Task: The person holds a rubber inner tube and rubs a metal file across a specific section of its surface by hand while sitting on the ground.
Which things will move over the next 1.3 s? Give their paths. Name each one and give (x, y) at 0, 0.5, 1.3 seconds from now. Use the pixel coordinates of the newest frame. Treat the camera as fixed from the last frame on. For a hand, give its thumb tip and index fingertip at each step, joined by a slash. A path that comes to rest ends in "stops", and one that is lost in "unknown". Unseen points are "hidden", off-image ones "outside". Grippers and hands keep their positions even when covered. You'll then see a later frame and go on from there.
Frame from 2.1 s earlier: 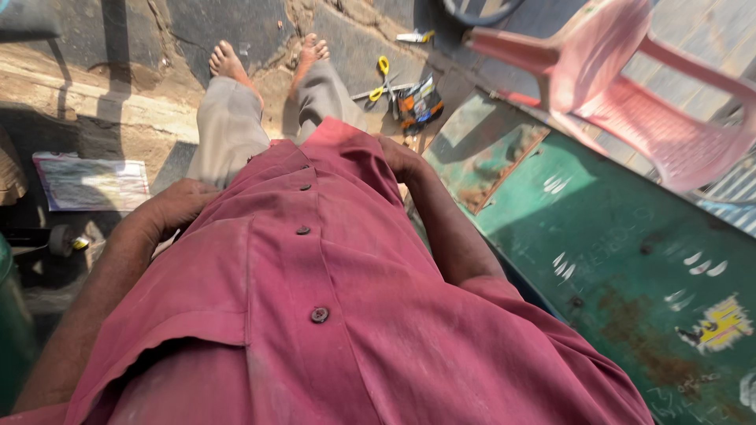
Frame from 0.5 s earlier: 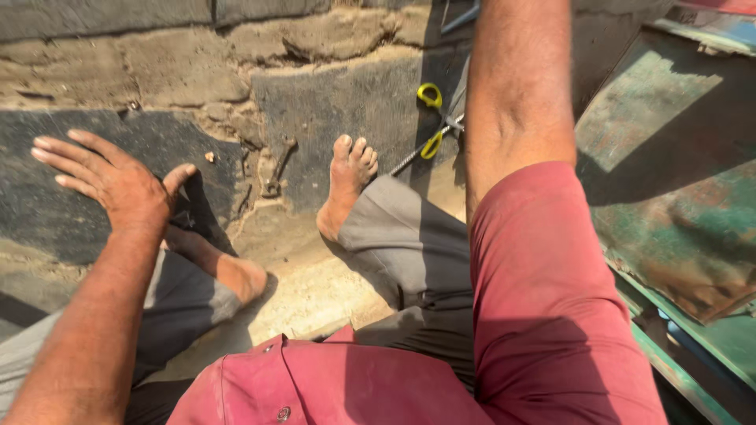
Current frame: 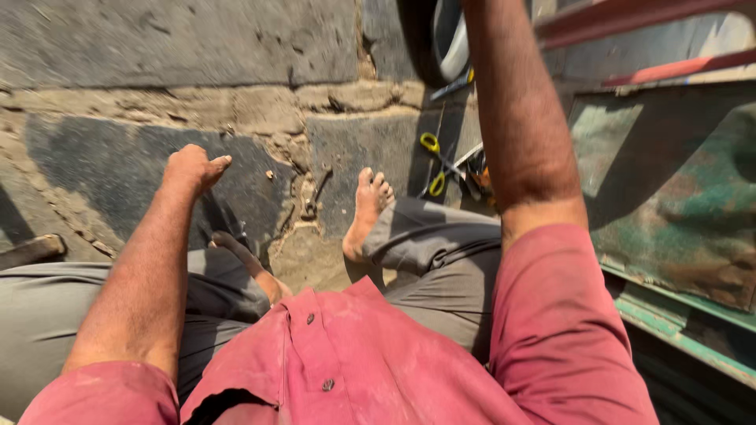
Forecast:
gray rubber inner tube: hidden (312, 73) (307, 149)
left hand: (232, 156)/(201, 150) (336, 152)/(268, 131) unknown

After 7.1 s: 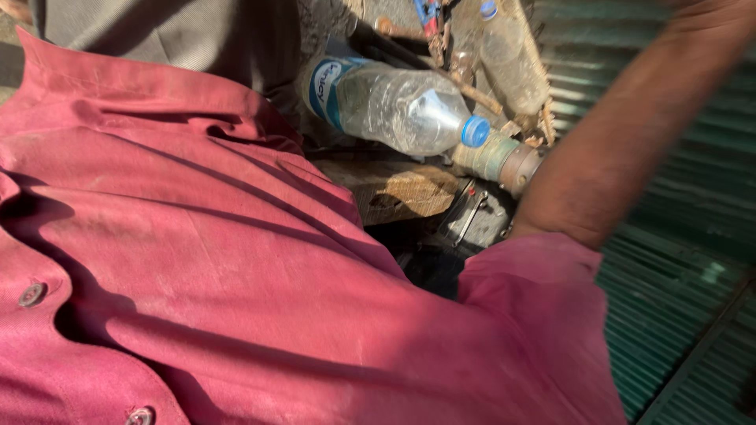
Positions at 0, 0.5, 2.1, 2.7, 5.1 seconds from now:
gray rubber inner tube: hidden hidden (187, 30) (74, 65) (193, 101)
flat metal file: hidden hidden outside (90, 37) (215, 50)

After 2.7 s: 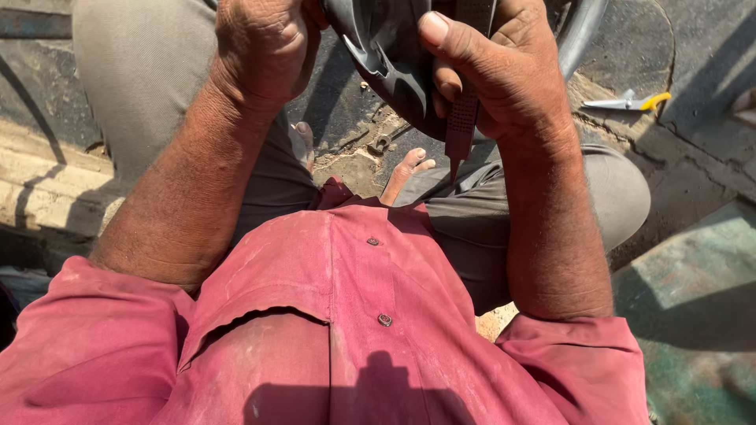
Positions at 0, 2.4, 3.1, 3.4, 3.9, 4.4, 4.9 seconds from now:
gray rubber inner tube: (390, 47) (369, 108) (364, 103) (366, 99) (369, 93) (357, 87) (356, 88)
flat metal file: (470, 59) (422, 101) (414, 87) (481, 41) outside (364, 77) (365, 76)
left hand: outside/(329, 16) (317, 95)/(327, 91) (323, 75)/(316, 83) unknown
right hand: (436, 19)/(433, 26) (382, 65)/(393, 73) (381, 48)/(387, 53) outside (493, 11)/outside (407, 117)/(391, 50) (416, 132)/(393, 69)

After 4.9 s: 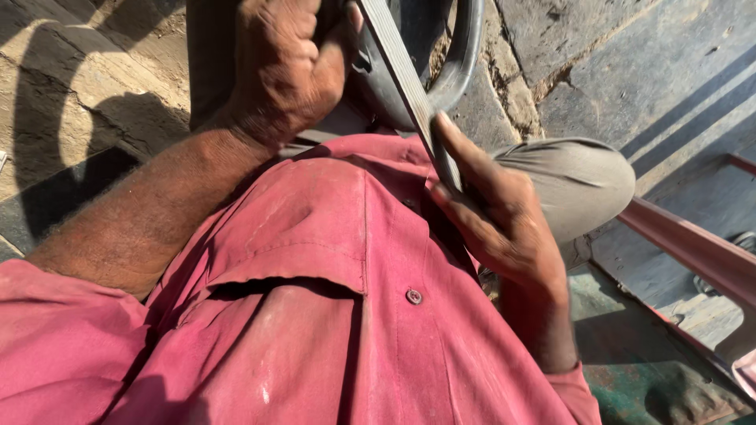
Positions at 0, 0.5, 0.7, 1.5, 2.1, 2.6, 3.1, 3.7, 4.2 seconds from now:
flat metal file: (402, 68) (390, 50) (409, 32) (398, 40) (415, 76) (409, 64) (406, 49) (422, 50) (443, 71)
left hand: (335, 8)/(325, 21) (331, 11)/(313, 25) (326, 6)/(316, 18) (328, 9)/(307, 10) (339, 13)/(299, 43) (334, 12)/(309, 39) (330, 13)/(310, 36) (325, 18)/(327, 30) (328, 18)/(321, 16)
right hand: (426, 158)/(434, 80) (413, 141)/(421, 65) (421, 116)/(428, 38) (404, 111)/(419, 34) (438, 179)/(451, 106) (429, 167)/(445, 97) (410, 124)/(426, 51) (422, 128)/(437, 50) (441, 156)/(456, 74)

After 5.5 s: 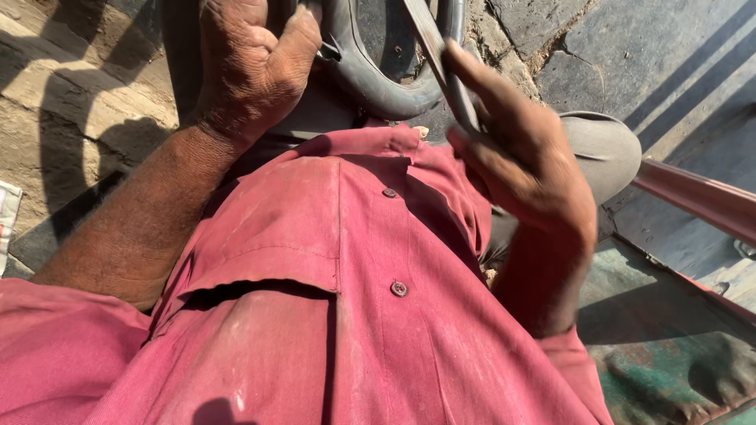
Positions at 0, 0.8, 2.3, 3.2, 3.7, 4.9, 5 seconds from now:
gray rubber inner tube: (352, 61) (365, 62) (369, 69) outside outside outside outside
flat metal file: (433, 41) (411, 38) (408, 59) outside outside (385, 34) outside
left hand: (307, 16)/(301, 24) (310, 13)/(309, 9) (320, 17)/(302, 35) (332, 20)/(323, 7) (345, 20)/(328, 11) (346, 26)/(335, 17) (346, 26)/(340, 14)
right hand: (443, 130)/(447, 48) (409, 95)/(415, 11) (420, 137)/(428, 59) (410, 144)/(415, 58) (407, 131)/(412, 46) (429, 169)/(430, 97) (410, 125)/(414, 46)

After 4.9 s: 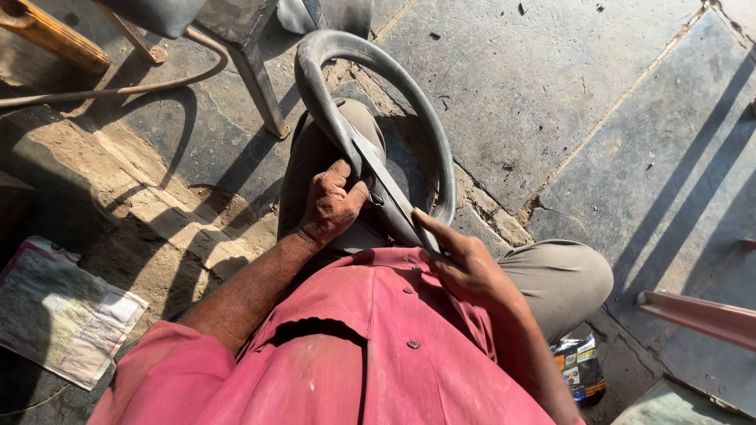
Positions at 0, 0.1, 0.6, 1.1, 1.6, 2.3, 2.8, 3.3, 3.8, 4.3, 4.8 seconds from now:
flat metal file: (386, 182) (372, 154) (372, 149) (375, 159) stops
left hand: (365, 182)/(360, 179) (365, 181)/(362, 176) (362, 183)/(364, 172) (363, 182)/(360, 179) (364, 184)/(361, 178) (384, 183)/(361, 165) (372, 174)/(362, 161) (371, 174)/(362, 160) (372, 175)/(362, 165) (373, 174)/(361, 169) (373, 174)/(360, 174)
right hand: (425, 254)/(418, 211) (409, 229)/(404, 187) (405, 223)/(403, 183) (403, 227)/(401, 186) (401, 228)/(400, 188) (397, 224)/(396, 185) stops

